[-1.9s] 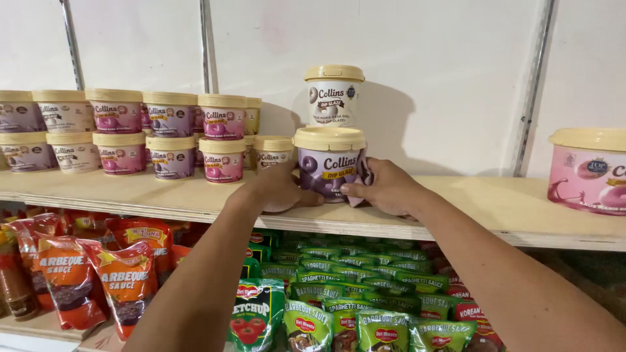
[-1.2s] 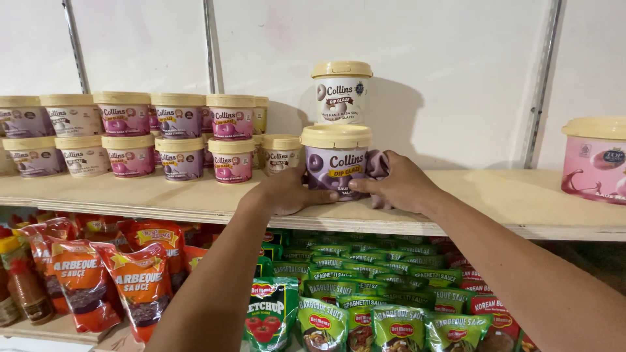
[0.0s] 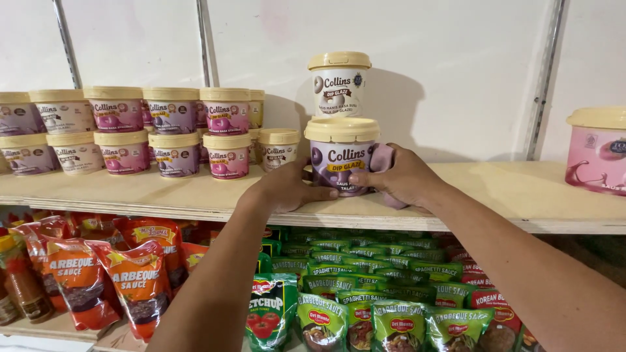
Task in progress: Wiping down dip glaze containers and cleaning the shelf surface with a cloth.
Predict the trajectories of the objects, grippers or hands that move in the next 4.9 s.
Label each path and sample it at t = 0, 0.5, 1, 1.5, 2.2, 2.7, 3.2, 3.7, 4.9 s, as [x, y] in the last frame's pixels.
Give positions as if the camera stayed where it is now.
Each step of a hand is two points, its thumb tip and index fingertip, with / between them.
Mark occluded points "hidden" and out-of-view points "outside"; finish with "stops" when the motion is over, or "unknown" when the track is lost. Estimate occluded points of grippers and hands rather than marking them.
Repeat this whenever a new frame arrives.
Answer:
pink dip glaze tub: [603, 152] [603, 152] [603, 152] [603, 152] [603, 152] [573, 153] [419, 155] [414, 158] [421, 158]
mauve cleaning cloth: [384, 168] [380, 167] [378, 168] [392, 191] [523, 232] [565, 209] [511, 204] [595, 151] outside
left hand: [336, 198]/[320, 167] [334, 197]/[318, 166] [330, 197]/[319, 168] [327, 186]/[308, 178] outside/[550, 124] outside/[561, 114] [476, 151]/[423, 120] [467, 150]/[420, 119] [473, 149]/[430, 118]
right hand: [353, 178]/[361, 156] [350, 178]/[364, 157] [351, 185]/[358, 157] [406, 202]/[396, 194] [512, 241]/[507, 243] [586, 219]/[567, 220] [535, 204]/[490, 192] [624, 159]/[588, 152] outside

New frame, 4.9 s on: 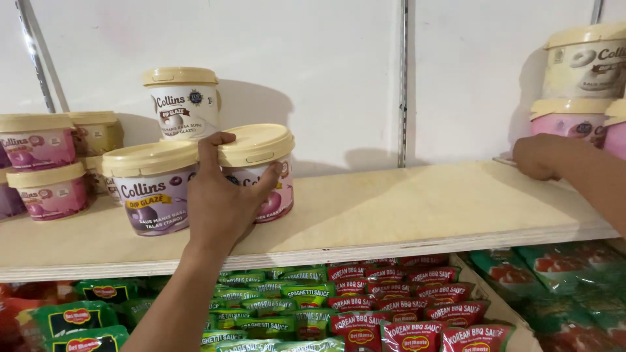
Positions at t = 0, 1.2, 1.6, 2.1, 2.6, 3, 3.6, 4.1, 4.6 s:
pink dip glaze tub: [254, 174] [253, 179] [259, 174] [277, 165] [284, 166] [281, 171] [291, 163] [301, 152] [284, 149]
mauve cleaning cloth: [506, 158] [506, 161] [488, 202] [319, 99] [274, 144] [274, 120] [299, 126] [359, 88] [314, 132]
left hand: [279, 165]/[231, 134] [279, 168]/[231, 140] [293, 172]/[236, 136] [303, 206]/[239, 116] [295, 208]/[247, 121] [303, 217]/[255, 119] [300, 210]/[268, 137] [334, 174]/[282, 102] [314, 146]/[262, 101]
right hand: [506, 170]/[487, 170] [527, 179]/[508, 172] [538, 218]/[500, 211] [313, 98]/[305, 89] [268, 220]/[266, 219] [259, 185]/[244, 168] [272, 188]/[248, 169] [386, 83]/[358, 83] [348, 131]/[324, 129]

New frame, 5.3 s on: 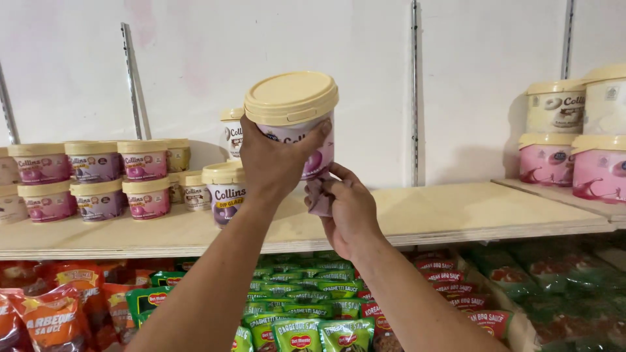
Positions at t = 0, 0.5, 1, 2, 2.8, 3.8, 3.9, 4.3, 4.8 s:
pink dip glaze tub: [292, 125] [234, 128] stops
mauve cleaning cloth: [319, 196] [234, 182] [188, 208] [183, 212] [241, 217] [416, 196] [473, 190] [392, 173] [440, 176]
left hand: [324, 125]/[265, 100] [252, 120]/[231, 112] [236, 124]/[232, 123] [236, 159]/[230, 155] [250, 176]/[192, 170] [269, 211]/[215, 204] [268, 212]/[214, 203] [268, 210]/[210, 204] [266, 210]/[214, 207]
right hand: [329, 184]/[326, 167] [264, 177]/[277, 160] [246, 199]/[264, 161] [247, 205]/[276, 170] [277, 222]/[263, 220] [409, 207]/[412, 213] [477, 200]/[481, 205] [371, 201]/[357, 193] [450, 201]/[456, 201]

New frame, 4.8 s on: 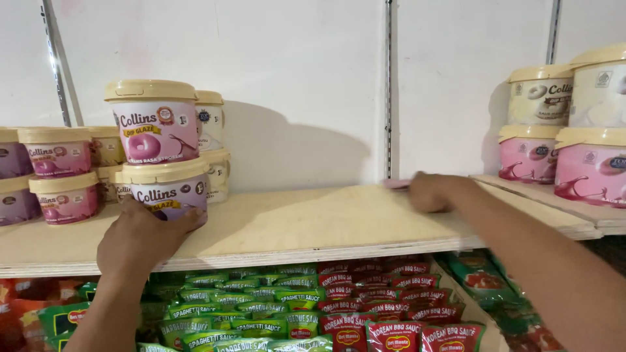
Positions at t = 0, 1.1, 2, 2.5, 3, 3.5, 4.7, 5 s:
mauve cleaning cloth: [396, 184] [482, 182] [595, 193] [595, 193] [595, 193] [595, 193] [406, 124] [412, 206]
white dip glaze tub: [600, 84] [600, 84] [600, 84] [620, 88] [434, 132] [382, 179] [398, 177] [393, 166]
left hand: [203, 219]/[140, 215] [271, 207]/[257, 207] [292, 189]/[280, 192] [387, 205]/[370, 207] [405, 201]/[348, 157] [402, 199]/[337, 148] [413, 213]/[388, 145] [404, 201]/[365, 143]
right hand: [416, 203]/[422, 202] [428, 169]/[432, 165] [528, 125]/[551, 84] [598, 84]/outside [437, 125]/[469, 98] [425, 166]/[414, 130] [411, 105]/[397, 141] [381, 196]/[379, 203]

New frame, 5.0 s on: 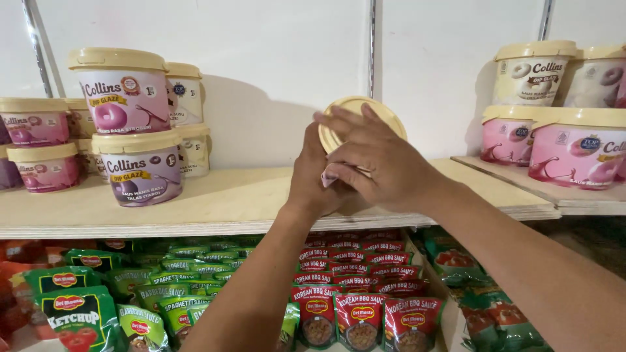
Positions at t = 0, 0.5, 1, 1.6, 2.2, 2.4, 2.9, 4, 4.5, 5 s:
mauve cleaning cloth: [331, 177] [360, 98] [386, 120] [355, 135] [402, 139] [355, 157] [345, 173] [242, 174] [240, 171] [237, 173]
white dip glaze tub: [357, 145] [369, 154] [353, 144] [328, 147] [326, 124] [303, 107] [305, 148] [232, 153] [231, 150] [228, 149]
left hand: [362, 180]/[326, 120] [374, 195]/[348, 126] [369, 180]/[327, 119] [339, 130]/[317, 128] [272, 116]/[321, 92] [272, 98]/[306, 98] [320, 138]/[292, 116] [226, 201]/[213, 207] stops
right hand: [330, 173]/[329, 180] [357, 94]/[351, 101] [389, 89]/[386, 81] [367, 108]/[372, 121] [376, 131]/[352, 119] [347, 160]/[324, 161] [349, 139]/[358, 137] [247, 146]/[253, 124] [245, 147]/[248, 123] [246, 147]/[247, 122]

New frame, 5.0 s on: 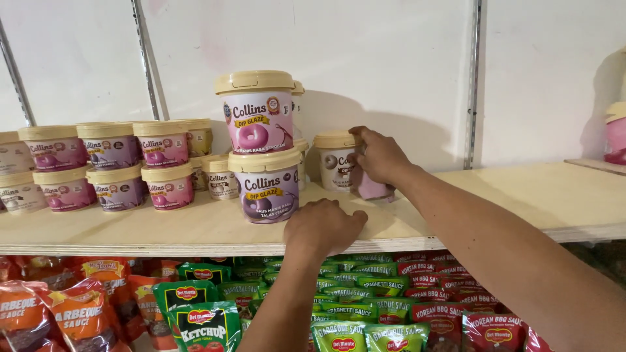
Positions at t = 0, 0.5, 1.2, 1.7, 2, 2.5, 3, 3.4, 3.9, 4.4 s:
mauve cleaning cloth: [372, 186] [370, 185] [452, 196] [605, 149] [618, 135] outside outside [619, 131] [526, 121] [558, 152]
cream dip glaze tub: outside outside outside outside outside outside [616, 93] [543, 167] [525, 165] [537, 168]
left hand: [359, 215]/[335, 217] [358, 214]/[334, 215] [344, 216]/[327, 207] [416, 195]/[393, 200] [595, 205]/[558, 191] outside/[591, 193] [608, 166]/[517, 126] [559, 204]/[495, 131] [521, 206]/[498, 125] [523, 210]/[508, 131]
right hand: [355, 158]/[354, 133] [355, 158]/[354, 132] [473, 200]/[447, 196] [611, 147]/[596, 148] outside outside outside [595, 152]/[600, 114] [520, 123]/[515, 117] [563, 152]/[560, 145]

